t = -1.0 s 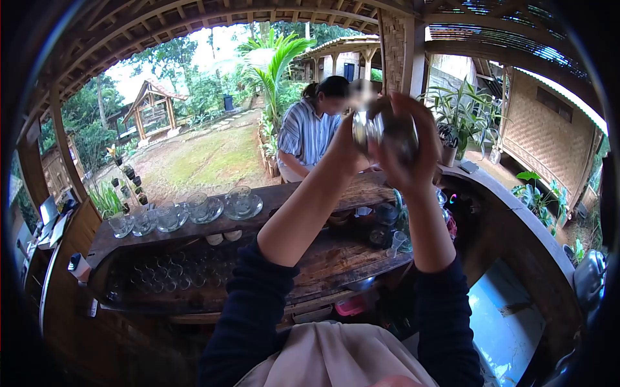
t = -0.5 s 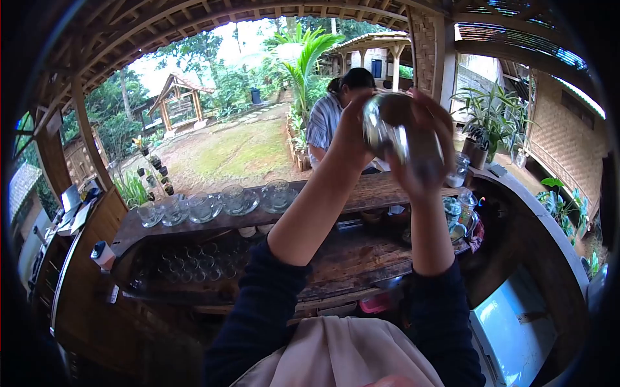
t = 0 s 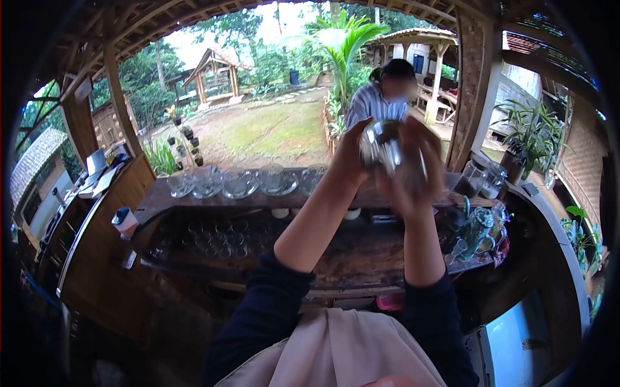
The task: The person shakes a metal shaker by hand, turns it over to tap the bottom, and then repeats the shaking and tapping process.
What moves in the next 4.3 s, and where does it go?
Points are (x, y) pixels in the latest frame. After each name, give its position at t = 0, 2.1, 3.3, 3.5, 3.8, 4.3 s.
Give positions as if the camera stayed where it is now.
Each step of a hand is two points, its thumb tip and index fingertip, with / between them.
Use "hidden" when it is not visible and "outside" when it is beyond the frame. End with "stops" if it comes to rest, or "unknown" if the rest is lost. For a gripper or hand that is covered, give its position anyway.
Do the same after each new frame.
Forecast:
stainless steel cocktail shaker: (390, 153) (188, 200) (192, 199) (170, 223) (197, 202) (195, 199)
left hand: (370, 125)/(382, 119) (190, 195)/(201, 186) (192, 196)/(205, 191) (165, 188)/(186, 183) (199, 199)/(211, 190) (189, 199)/(198, 190)
right hand: (393, 171)/(405, 139) (180, 212)/(179, 194) (178, 213)/(178, 193) (164, 262)/(152, 244) (185, 222)/(183, 198) (181, 213)/(184, 186)

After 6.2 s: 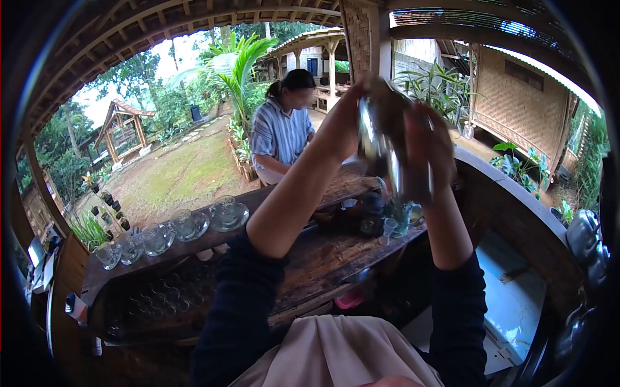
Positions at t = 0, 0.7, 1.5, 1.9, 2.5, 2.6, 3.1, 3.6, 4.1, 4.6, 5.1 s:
stainless steel cocktail shaker: (390, 140) (418, 164) (443, 160) (459, 216) (370, 189) (329, 141) (232, 192) (167, 242) (136, 267) (113, 280) (105, 301)
left hand: (359, 84)/(384, 89) (384, 105)/(407, 110) (401, 95)/(404, 92) (431, 125)/(444, 113) (347, 103)/(355, 91) (329, 121)/(335, 107) (224, 174)/(247, 167) (163, 241)/(178, 230) (134, 263)/(144, 253) (108, 276)/(114, 265) (101, 286)/(107, 276)
right hand: (390, 151)/(405, 130) (423, 190)/(441, 166) (436, 207)/(481, 186) (454, 189)/(474, 170) (374, 227)/(379, 227) (330, 162)/(336, 123) (227, 208)/(226, 180) (156, 258)/(148, 227) (125, 283)/(117, 257) (110, 300)/(96, 273) (103, 320)/(88, 300)

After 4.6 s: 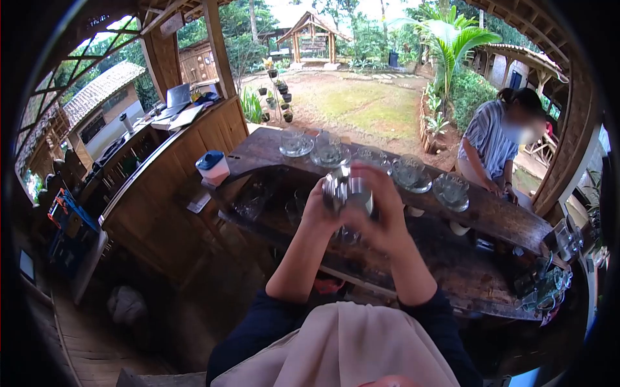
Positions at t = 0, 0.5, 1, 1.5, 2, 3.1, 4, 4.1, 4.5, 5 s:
stainless steel cocktail shaker: (347, 192) (309, 204) (301, 220) (310, 225) (339, 220) (535, 191) hidden hidden hidden hidden
left hand: (322, 175)/(345, 171) (299, 178)/(321, 174) (284, 195)/(304, 185) (292, 190)/(312, 181) (326, 178)/(351, 175) (499, 179)/(510, 190) unknown
right hand: (344, 218)/(353, 179) (303, 230)/(300, 196) (293, 252)/(290, 229) (301, 262)/(297, 239) (327, 249)/(330, 232) (553, 205)/(560, 191) unknown

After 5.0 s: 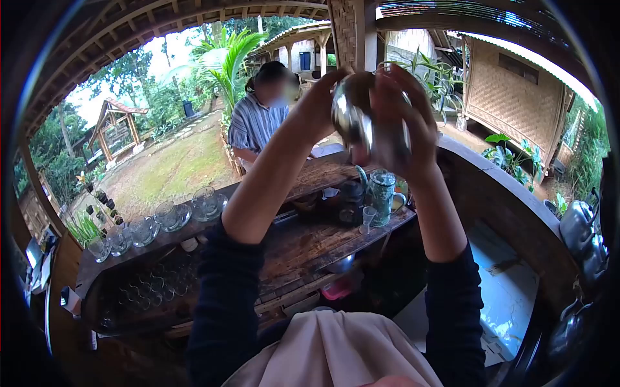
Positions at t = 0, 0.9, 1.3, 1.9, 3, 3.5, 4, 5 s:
stainless steel cocktail shaker: (369, 116) (395, 142) (402, 193) (391, 146) (364, 98) (333, 113) (274, 138) (129, 248)
left hand: (340, 71)/(360, 73) (367, 65)/(381, 48) (360, 115)/(376, 54) (350, 76)/(361, 57) (342, 75)/(355, 76) (322, 90)/(340, 86) (270, 104)/(291, 101) (119, 217)/(131, 207)
right hand: (361, 146)/(376, 106) (382, 176)/(422, 139) (377, 171)/(402, 135) (371, 163)/(392, 131) (359, 116)/(377, 85) (327, 140)/(333, 104) (262, 166)/(264, 133) (118, 284)/(101, 264)

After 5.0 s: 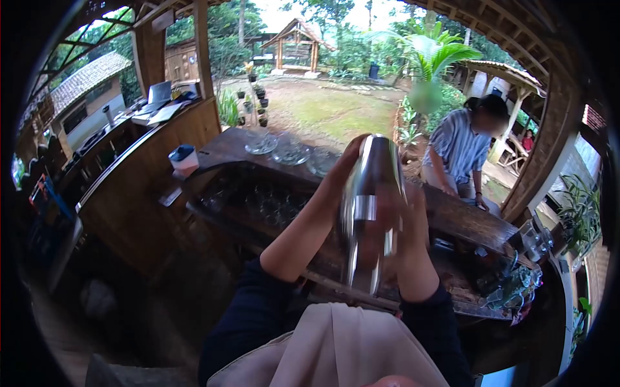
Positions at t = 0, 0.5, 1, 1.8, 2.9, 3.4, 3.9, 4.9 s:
stainless steel cocktail shaker: (373, 205) (297, 228) (301, 236) (353, 203) (544, 284) (556, 297) (567, 329) hidden
left hand: (356, 155)/(373, 155) (264, 175)/(295, 157) (247, 185)/(279, 162) (332, 174)/(359, 171) (555, 209)/(568, 227) (575, 218)/(585, 234) unknown
right hand: (356, 244)/(366, 217) (297, 268)/(285, 268) (302, 290)/(293, 289) (357, 236)/(362, 208) (531, 297)/(554, 282) (561, 296)/(586, 287) (554, 342)/(563, 343) unknown

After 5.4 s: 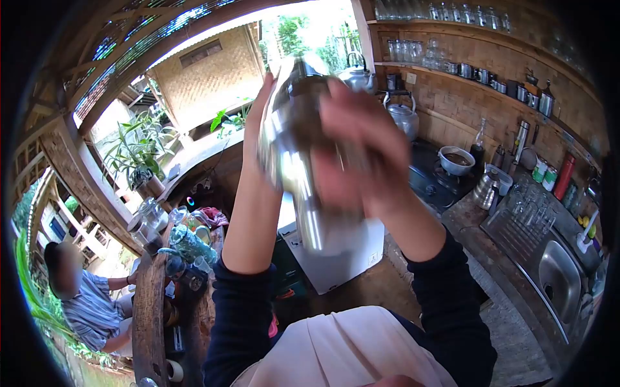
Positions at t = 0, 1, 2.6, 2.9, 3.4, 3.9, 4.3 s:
stainless steel cocktail shaker: (308, 150) (197, 187) (145, 314) (106, 365) hidden hidden hidden
left hand: (274, 87)/(299, 78) (151, 148)/(167, 136) (113, 300)/(84, 278) (115, 384)/(103, 362) unknown
right hand: (308, 205)/(318, 154) (204, 200)/(196, 156) (175, 332)/(179, 335) (128, 383)/(98, 371) unknown

